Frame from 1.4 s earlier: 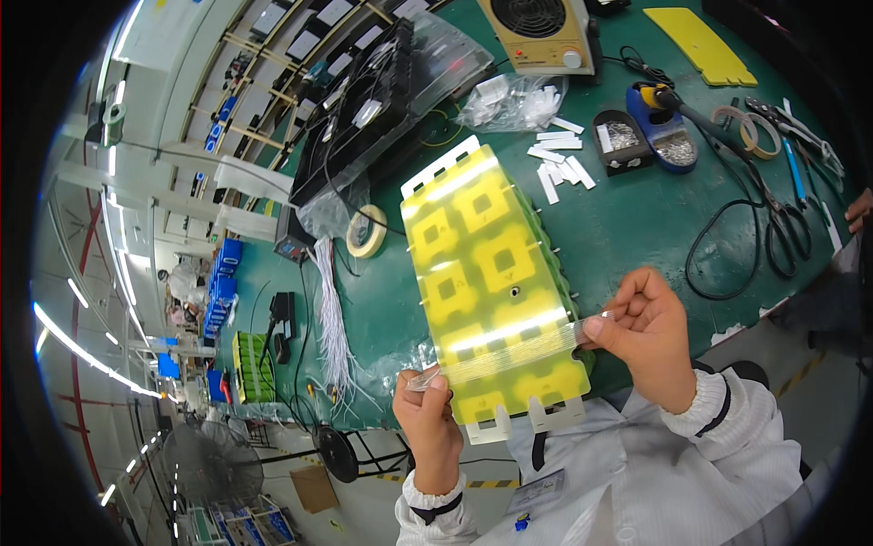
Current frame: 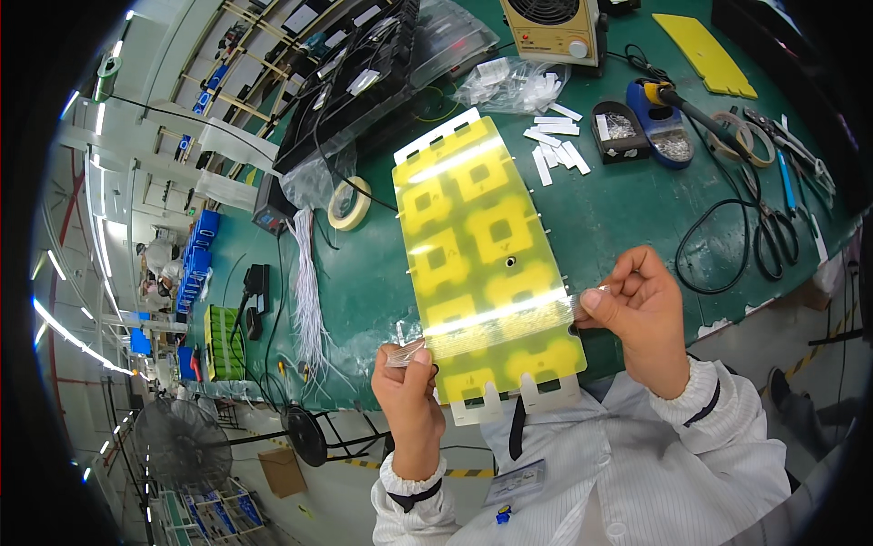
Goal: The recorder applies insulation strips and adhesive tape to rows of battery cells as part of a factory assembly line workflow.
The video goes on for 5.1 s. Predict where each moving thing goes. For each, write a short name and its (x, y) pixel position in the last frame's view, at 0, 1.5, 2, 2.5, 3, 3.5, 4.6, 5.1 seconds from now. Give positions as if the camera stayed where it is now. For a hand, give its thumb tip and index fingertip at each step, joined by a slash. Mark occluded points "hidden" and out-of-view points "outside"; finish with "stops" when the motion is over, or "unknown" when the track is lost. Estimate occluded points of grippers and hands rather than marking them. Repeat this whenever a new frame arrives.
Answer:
clear filament tape strip: (499, 326) (461, 353) (477, 341) (498, 335) (499, 328) (487, 340) (474, 330) (490, 332)
left hand: (422, 351)/(409, 362) (427, 339)/(429, 352) (422, 345)/(421, 358) (411, 345)/(409, 367) (416, 344)/(407, 364) (432, 345)/(414, 343) (406, 354)/(384, 355) (418, 347)/(396, 350)
right hand: (590, 296)/(614, 277) (610, 284)/(633, 262) (598, 292)/(620, 268) (581, 300)/(603, 280) (571, 300)/(594, 281) (588, 295)/(612, 274) (555, 317)/(578, 304) (554, 317)/(575, 309)

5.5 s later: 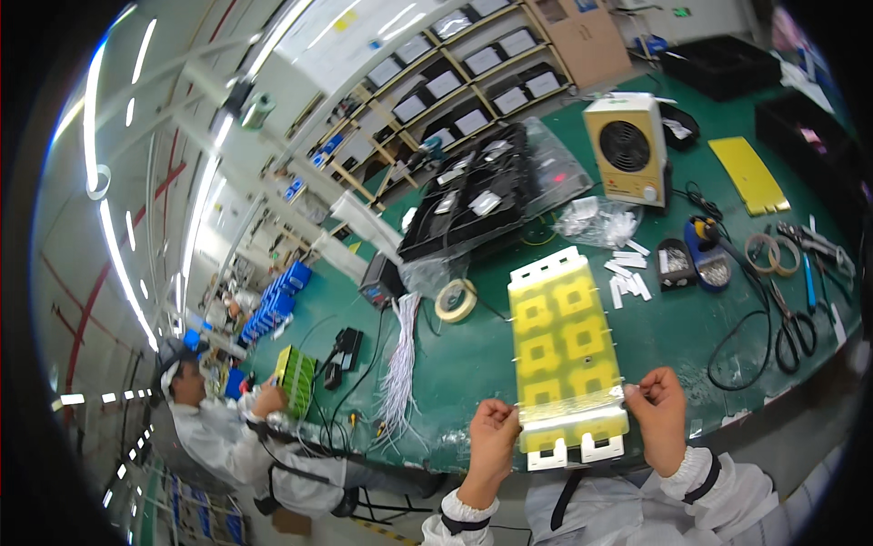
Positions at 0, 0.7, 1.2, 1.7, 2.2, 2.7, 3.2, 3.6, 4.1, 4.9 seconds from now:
left hand: (517, 410)/(505, 409) (537, 406)/(531, 399) (518, 350)/(515, 339) (523, 350)/(518, 346) (523, 350)/(520, 340) (538, 352)/(531, 337) (549, 372)/(528, 345) (541, 373)/(520, 344) (530, 373)/(517, 344) (548, 362)/(527, 340)
right hand: (626, 392)/(641, 387) (670, 368)/(679, 369) (626, 277)/(622, 281) (618, 282)/(613, 284) (607, 277)/(609, 282) (605, 278)/(610, 283) (626, 294)/(625, 273) (638, 443)/(640, 398) (615, 455)/(616, 401) (638, 414)/(635, 399)

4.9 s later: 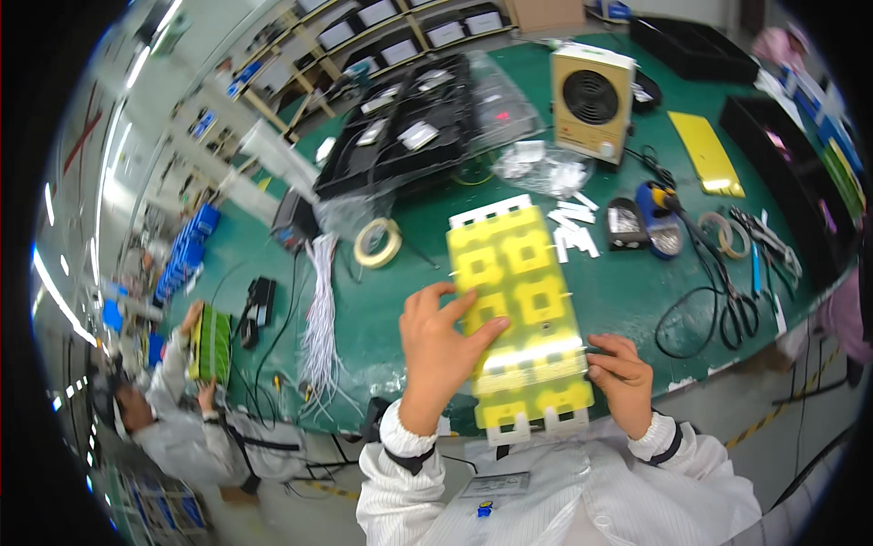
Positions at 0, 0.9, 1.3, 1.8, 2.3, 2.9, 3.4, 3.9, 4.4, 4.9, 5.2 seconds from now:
left hand: (492, 323)/(467, 297) (506, 320)/(484, 293) (508, 323)/(487, 296) (444, 394)/(451, 373) (474, 381)/(474, 375) (483, 379)/(481, 374) stops
right hand: (586, 376)/(583, 361) (520, 441)/(528, 382) (494, 442)/(493, 392) (504, 415)/(488, 387) (494, 402)/(489, 388) (498, 400)/(480, 378) (493, 404)/(475, 384) (488, 405)/(474, 386) (489, 402)/(480, 384) (492, 404)/(480, 386) (495, 404)/(491, 385)

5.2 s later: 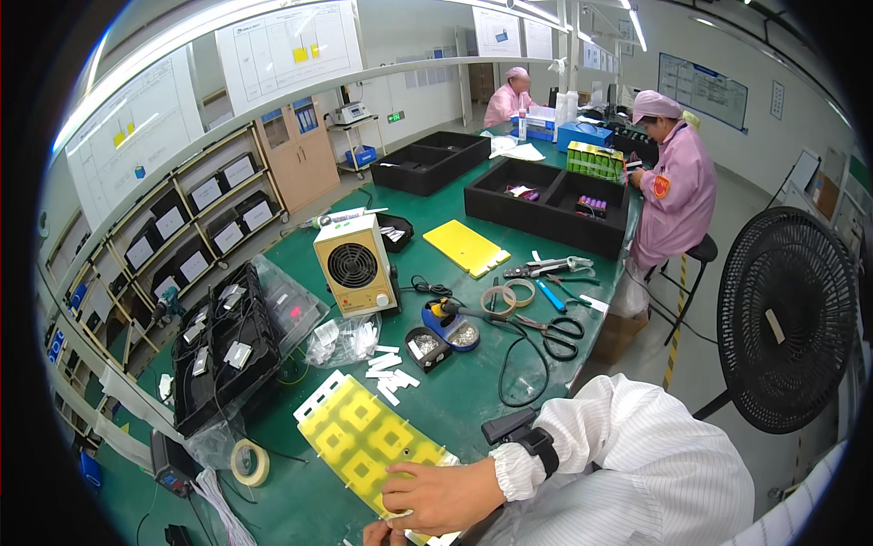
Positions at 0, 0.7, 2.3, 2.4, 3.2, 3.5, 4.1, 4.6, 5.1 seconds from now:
clear filament tape strip: hidden hidden hidden hidden (538, 455) (526, 455) (517, 449) (523, 437) (533, 416)
left hand: (402, 537)/(397, 534) (390, 537)/(387, 534) outside outside outside outside (523, 476)/(514, 457) (526, 475)/(519, 455) (552, 490)/(521, 471)
right hand: (413, 537)/(398, 528) (414, 540)/(389, 535) (406, 526)/(382, 525) (415, 527)/(388, 523) (556, 425)/(554, 422) (537, 445)/(540, 447) (527, 445)/(529, 456) (544, 394)/(545, 404) (566, 413)/(557, 425)

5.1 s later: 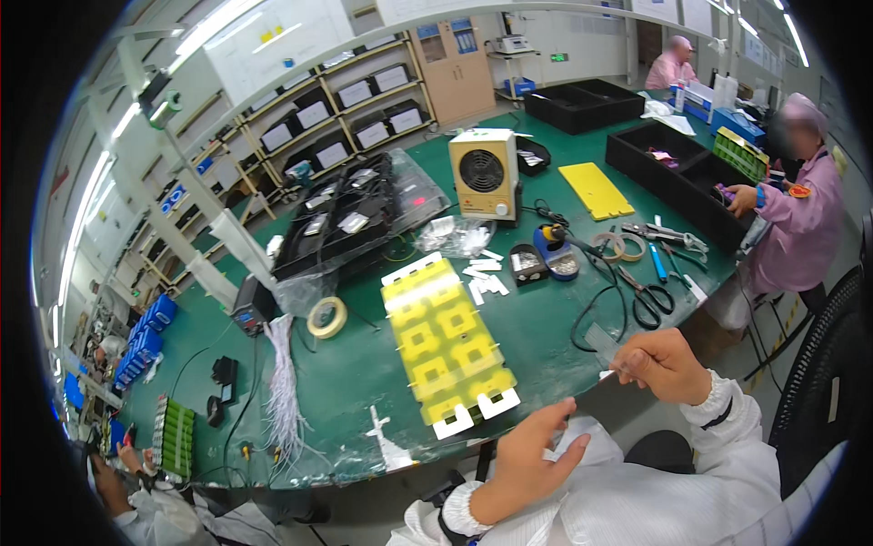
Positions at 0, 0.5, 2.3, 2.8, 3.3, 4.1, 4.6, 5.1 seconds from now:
clear filament tape strip: (603, 345) (530, 425) hidden hidden hidden (432, 285) (424, 292) (425, 297)
left hand: (581, 432)/(567, 394) (506, 440)/(502, 426) (395, 308)/(387, 305) (384, 314)/(376, 312) (373, 320)/(371, 317) (377, 309)/(386, 315) (373, 312)/(372, 315) (376, 313)/(371, 317)
right hand: (630, 357)/(618, 369) (551, 425)/(544, 405) unknown

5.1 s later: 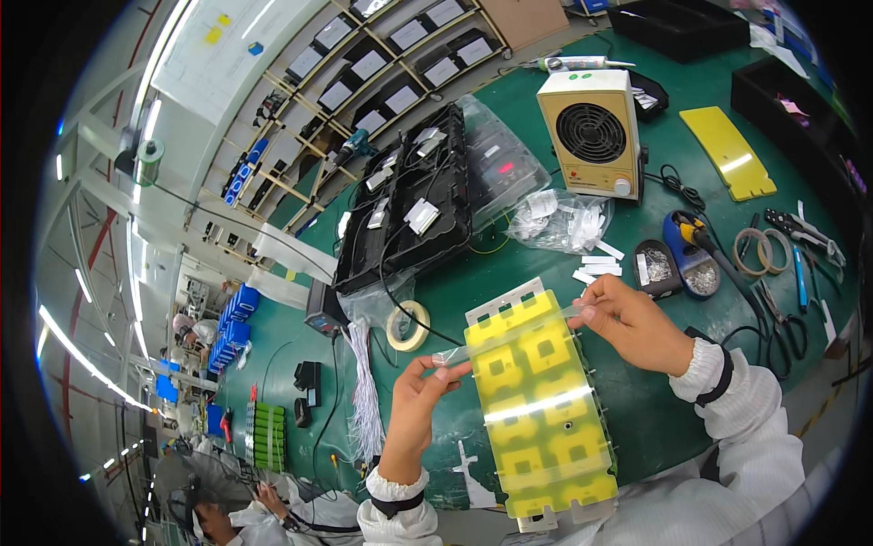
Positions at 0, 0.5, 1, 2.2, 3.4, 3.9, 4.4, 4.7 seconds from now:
left hand: (448, 368)/(444, 364) (451, 357)/(453, 363) (472, 357)/(463, 372) (453, 367)/(443, 376) (455, 365)/(445, 374) (453, 367)/(441, 377) (451, 366)/(442, 374) (467, 364)/(461, 373)
right hand: (586, 314)/(589, 308) (586, 299)/(601, 302) (587, 309)/(609, 307) (570, 316)/(590, 322) (569, 322)/(590, 322) (568, 323)/(583, 329) (562, 330)/(574, 338) (567, 328)/(581, 335)

